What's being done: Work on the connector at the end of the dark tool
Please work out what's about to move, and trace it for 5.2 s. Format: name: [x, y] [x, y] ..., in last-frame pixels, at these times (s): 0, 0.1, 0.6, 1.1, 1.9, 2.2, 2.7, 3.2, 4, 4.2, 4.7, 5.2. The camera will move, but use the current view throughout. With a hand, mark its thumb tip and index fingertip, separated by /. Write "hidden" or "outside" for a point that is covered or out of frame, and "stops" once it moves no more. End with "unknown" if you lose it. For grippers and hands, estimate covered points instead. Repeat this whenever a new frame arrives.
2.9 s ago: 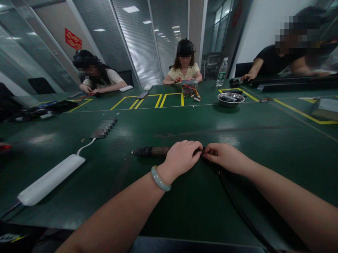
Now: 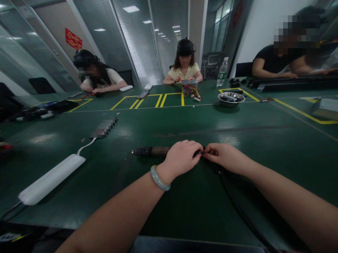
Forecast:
right hand: [205, 155]/[205, 157] [205, 155]/[205, 157] [205, 156]/[206, 157] [205, 155]/[206, 157] [205, 155]/[205, 157] [205, 155]/[206, 157] [205, 154]/[204, 156] [203, 153]/[204, 157] [206, 153]/[206, 155] [206, 153]/[206, 155] [203, 152]/[203, 154] [205, 151]/[203, 151]

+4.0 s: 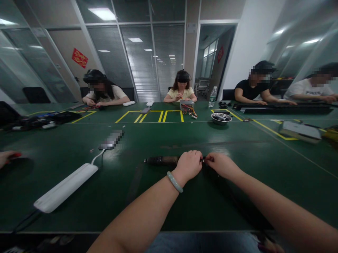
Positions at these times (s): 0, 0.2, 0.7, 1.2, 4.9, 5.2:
dark electric screwdriver: [175, 161] [176, 161] [175, 161] [176, 160] hidden [228, 163]
black cable with metal connectors: [237, 204] [236, 200] [236, 197] [238, 200] hidden [294, 197]
left hand: [201, 162]/[202, 159] [201, 162]/[201, 159] [201, 162]/[201, 160] [203, 162]/[205, 158] [199, 160]/[199, 155] [207, 157]/[206, 148]

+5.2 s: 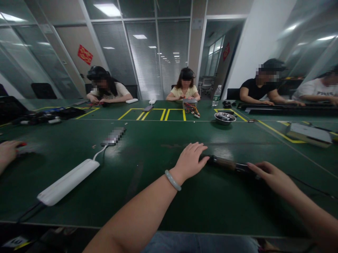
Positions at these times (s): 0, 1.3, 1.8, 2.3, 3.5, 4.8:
dark electric screwdriver: [230, 165] [217, 177] [212, 172] [197, 161] [178, 158] [179, 159]
black cable with metal connectors: [314, 188] [314, 188] [314, 188] [254, 189] [237, 198] [240, 203]
left hand: [208, 158]/[208, 148] [217, 186]/[219, 173] [215, 180]/[215, 168] [201, 166]/[198, 159] [204, 162]/[205, 157] [205, 163]/[205, 160]

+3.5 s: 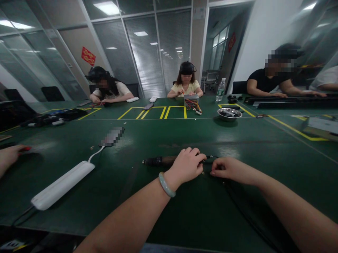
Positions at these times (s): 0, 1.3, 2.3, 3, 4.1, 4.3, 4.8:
left hand: [203, 164]/[205, 159] [204, 166]/[205, 163] [205, 166]/[205, 164] stops
right hand: [212, 175]/[214, 175] [212, 165]/[208, 163] [213, 170]/[213, 170] [212, 166]/[211, 168] [210, 169]/[211, 169] [210, 169]/[211, 169] [211, 167]/[211, 170]

